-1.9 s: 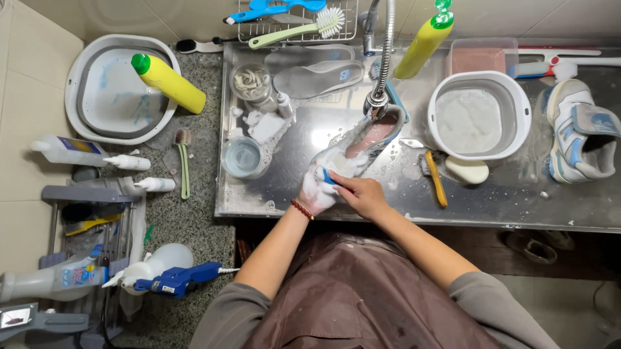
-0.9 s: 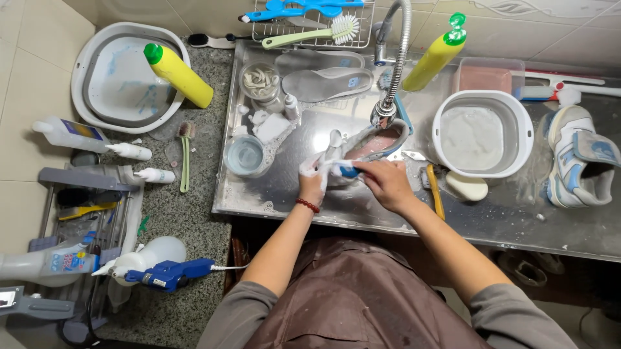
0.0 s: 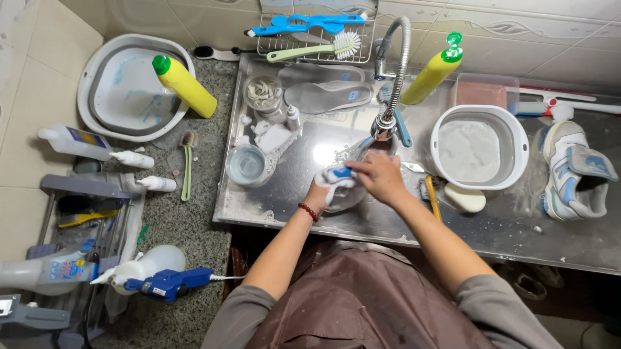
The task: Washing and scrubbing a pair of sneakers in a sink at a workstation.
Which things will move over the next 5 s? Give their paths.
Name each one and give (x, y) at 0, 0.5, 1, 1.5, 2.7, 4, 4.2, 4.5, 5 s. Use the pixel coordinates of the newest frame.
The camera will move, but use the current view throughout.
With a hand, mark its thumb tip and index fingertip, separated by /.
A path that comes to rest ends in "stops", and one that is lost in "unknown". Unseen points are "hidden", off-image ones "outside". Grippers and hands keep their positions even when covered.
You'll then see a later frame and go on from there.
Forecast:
blue and red scrub brush: (343, 173) (381, 155) (347, 168) (335, 182) (352, 177) (352, 196) (359, 176) (368, 162) (356, 169)
left hand: (346, 181)/(348, 170) (338, 173)/(347, 161) (329, 164)/(341, 157) (324, 166)/(343, 159) (332, 178)/(337, 180) (326, 189)/(329, 185) (342, 192)/(337, 172) (352, 190)/(347, 170) (349, 184)/(347, 172)
right hand: (356, 174)/(344, 164) (388, 165)/(385, 153) (351, 181)/(352, 165) (345, 187)/(345, 172) (354, 189)/(357, 178) (356, 205)/(354, 190) (362, 190)/(364, 176) (367, 175)/(370, 162) (369, 172)/(360, 159)

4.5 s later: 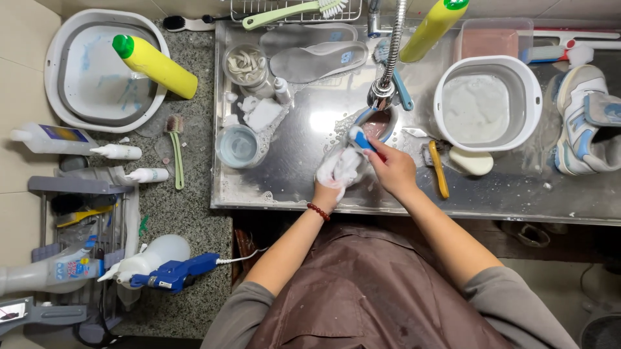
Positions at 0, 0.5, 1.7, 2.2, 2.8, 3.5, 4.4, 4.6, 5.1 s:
blue and red scrub brush: (364, 142) (352, 151) (348, 152) (353, 153) (367, 146) (313, 152) (338, 150) (318, 164) (331, 163)
left hand: (349, 172)/(343, 151) (347, 164)/(343, 152) (348, 165)/(347, 151) (342, 168)/(343, 154) (335, 168)/(338, 153) (319, 170)/(322, 162) (332, 166)/(334, 162) (329, 172)/(333, 164) (333, 175)/(337, 158)
right hand: (365, 155)/(366, 141) (365, 154)/(355, 140) (357, 158)/(342, 147) (357, 164)/(345, 152) (375, 158)/(367, 143) (326, 166)/(324, 150) (346, 164)/(335, 152) (339, 171)/(323, 159) (339, 172)/(330, 160)

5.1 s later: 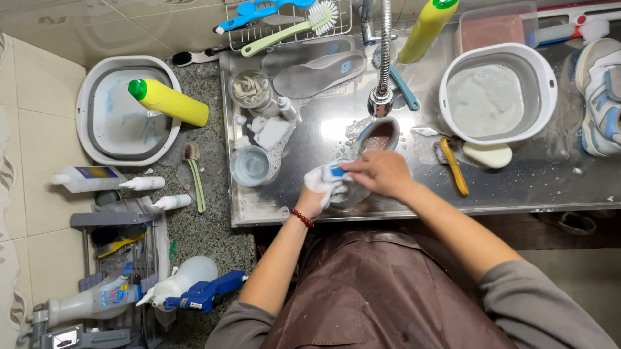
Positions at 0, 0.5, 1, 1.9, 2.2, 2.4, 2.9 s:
soapy white and blue sneaker: (363, 160) (357, 158) (349, 167) (345, 165) (345, 163) (346, 163) (339, 165)
blue and red scrub brush: (339, 172) (342, 166) (328, 183) (341, 171) (326, 177) (339, 170) (336, 174)
left hand: (342, 182)/(345, 165) (329, 180)/(331, 166) (314, 183)/(327, 175) (324, 193)/(327, 177) (323, 193)/(324, 180) (323, 200)/(326, 179) (309, 183)/(323, 177)
right hand: (347, 179)/(337, 169) (347, 183)/(341, 170) (333, 196)/(330, 181) (339, 182)/(342, 171) (333, 185)/(334, 173) (337, 181)/(340, 169) (331, 191)/(334, 176)

